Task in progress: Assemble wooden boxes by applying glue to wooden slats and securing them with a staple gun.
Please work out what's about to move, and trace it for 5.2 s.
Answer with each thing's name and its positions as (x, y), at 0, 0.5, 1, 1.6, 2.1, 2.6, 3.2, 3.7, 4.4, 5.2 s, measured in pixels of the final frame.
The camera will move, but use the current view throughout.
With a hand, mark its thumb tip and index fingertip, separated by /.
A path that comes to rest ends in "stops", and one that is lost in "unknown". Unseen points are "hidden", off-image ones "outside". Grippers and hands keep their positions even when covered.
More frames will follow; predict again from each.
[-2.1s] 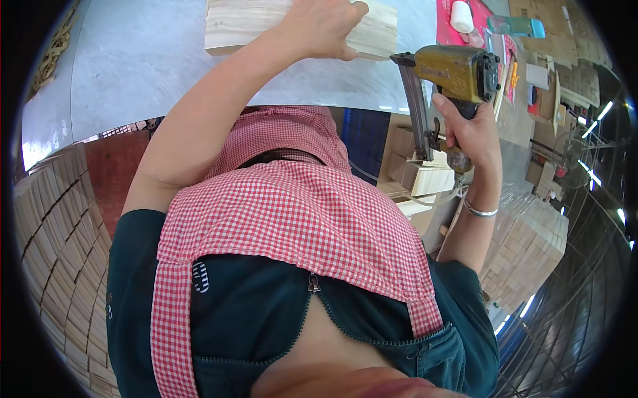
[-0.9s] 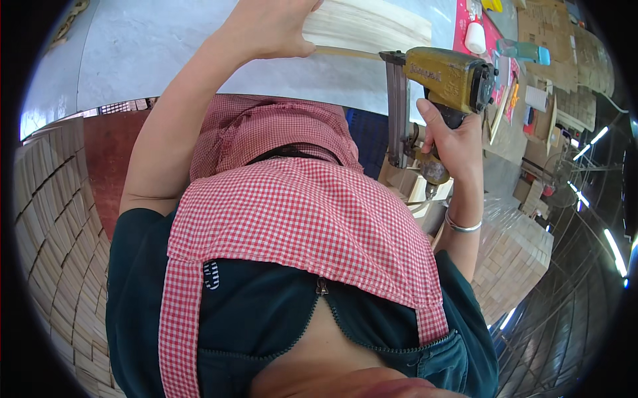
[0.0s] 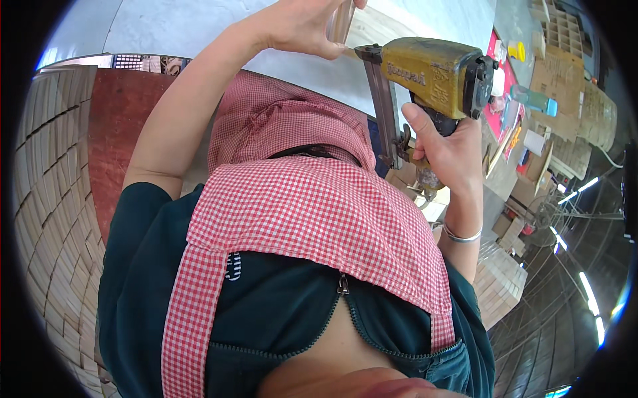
yellow pneumatic staple gun: (432, 80) (431, 83) (446, 117) (416, 91) (415, 94) (453, 78) (453, 71) (467, 107) (480, 94) (472, 89)
rectangular wooden box: (394, 28) (396, 28) outside (352, 0) (347, 2) (352, 10) (351, 15) (358, 12) (344, 13) (388, 23)
left hand: (339, 52)/(358, 14) (341, 50)/(360, 9) (341, 57)/(338, 19) outside outside outside outside (339, 21)/outside (400, 52)/(393, 11) (374, 49)/(365, 6)
right hand: (407, 110)/(414, 103) (400, 112)/(406, 110) (424, 138)/(428, 139) (393, 117)/(402, 114) (389, 114)/(399, 106) (434, 102)/(439, 102) (433, 94)/(437, 101) (450, 122)/(455, 124) (462, 107)/(461, 115) (453, 105)/(455, 111)

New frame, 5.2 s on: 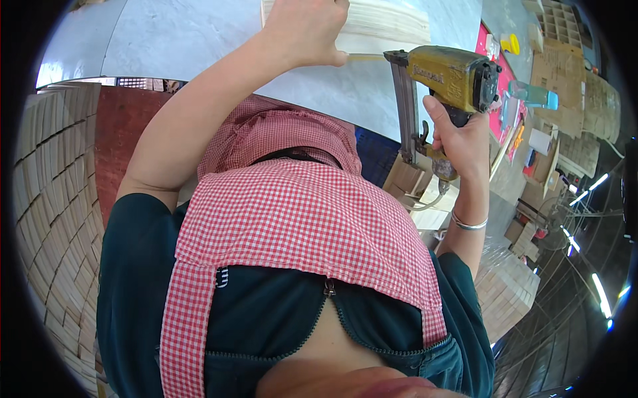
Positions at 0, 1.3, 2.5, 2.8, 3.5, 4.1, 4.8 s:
yellow pneumatic staple gun: (449, 82) (379, 69) (354, 21) (414, 27) (470, 120) hidden hidden
rectangular wooden box: (354, 26) (337, 17) (318, 23) (325, 26) outside hidden hidden
left hand: (342, 53)/(330, 13) (292, 66)/outside (293, 65)/outside (290, 60)/outside (230, 69)/(230, 59) (99, 54)/(107, 36) (67, 83)/(64, 75)
right hand: (427, 101)/(433, 108) (356, 105)/(371, 91) (336, 54)/(359, 48) (388, 60)/(408, 62) (465, 134)/(478, 131) (281, 58)/(276, 36) (269, 56)/(267, 36)

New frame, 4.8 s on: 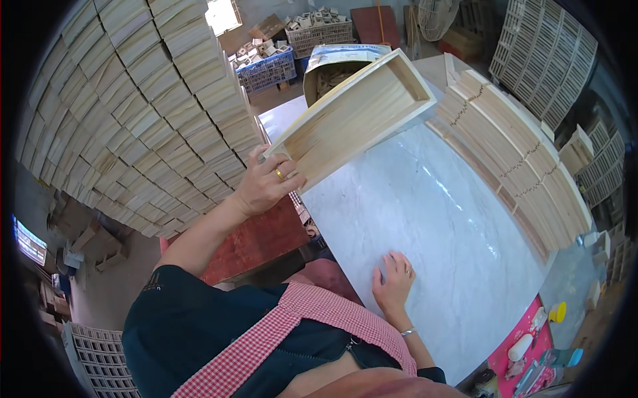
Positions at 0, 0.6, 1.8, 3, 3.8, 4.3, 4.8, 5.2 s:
rectangular wooden box: (351, 117) (353, 7) hidden hidden hidden hidden hidden hidden
left hand: (295, 179)/(299, 175) (283, 98)/(292, 91) unknown
right hand: (378, 271)/(385, 259) (380, 275)/(387, 262) (385, 224)/(386, 213) (377, 281)/(383, 270) (375, 288)/(379, 275) (374, 287)/(380, 273) (376, 278)/(378, 264) (377, 291)/(380, 277)

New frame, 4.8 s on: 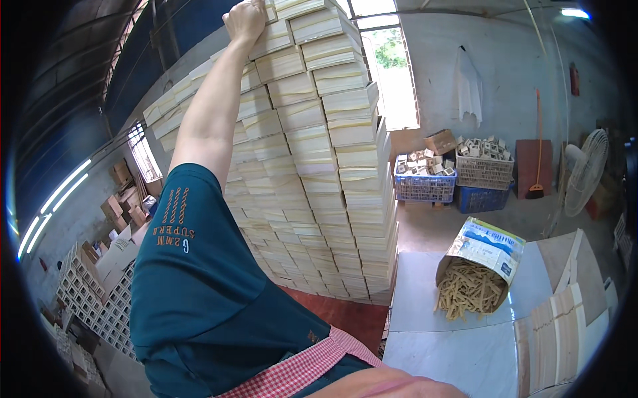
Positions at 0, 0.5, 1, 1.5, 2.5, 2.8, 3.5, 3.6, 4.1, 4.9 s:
bunch of pale grooved wooden slats: hidden hidden hidden hidden hidden hidden (548, 392) (551, 387) (541, 394) outside
left hand: outside/(253, 16) outside/(256, 12) (290, 19)/(286, 4) unknown

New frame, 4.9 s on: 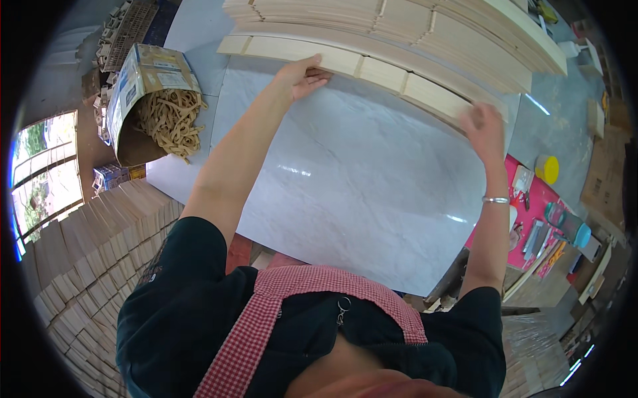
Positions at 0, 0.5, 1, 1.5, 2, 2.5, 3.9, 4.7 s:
bunch of pale grooved wooden slats: (369, 70) (364, 73) (348, 162) (363, 181) (358, 172) (352, 190) (356, 190) (356, 206)
dark brown grooved wooden slat: hidden hidden (340, 146) (347, 177) (353, 203) hidden (378, 165) (378, 165)
left hand: (319, 56)/(322, 62) (317, 57)/(316, 60) (282, 149)/(300, 124) (273, 162)/(286, 139) (259, 173)/(257, 150) (261, 183)/(262, 169) (269, 188)/(265, 166) (259, 213)/(253, 201)
right hand: (472, 119)/(485, 110) (450, 130)/(455, 109) (434, 236)/(443, 220) (429, 243)/(437, 230) (440, 223)/(445, 210) (428, 236)/(433, 228) (419, 244)/(436, 234) (398, 268)/(410, 267)

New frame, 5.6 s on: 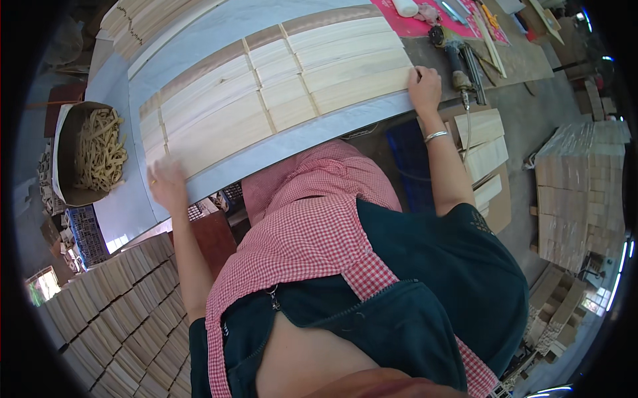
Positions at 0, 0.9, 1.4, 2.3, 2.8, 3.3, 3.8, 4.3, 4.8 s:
bunch of pale grooved wooden slats: (279, 90) (278, 96) (276, 97) (276, 103) (276, 101) (278, 89) (274, 67) (276, 62) (276, 62)
dark brown grooved wooden slat: (262, 38) (262, 38) (262, 38) (255, 46) (256, 46) (262, 38) (260, 22) stops
left hand: (188, 165)/(167, 159) (157, 154)/(144, 160) (148, 138)/(139, 147) (154, 117)/(143, 121) (155, 116)/(141, 123) (291, 136)/(271, 98) (285, 110)/(266, 74) (281, 113)/(263, 75) unknown
right hand: (415, 71)/(419, 72) (398, 55)/(399, 54) (391, 37)/(393, 39) (384, 24)/(388, 24) (385, 24)/(390, 21) (283, 36)/(285, 26) (278, 22)/(281, 14) (396, 8)/(411, 4) outside/(422, 6)

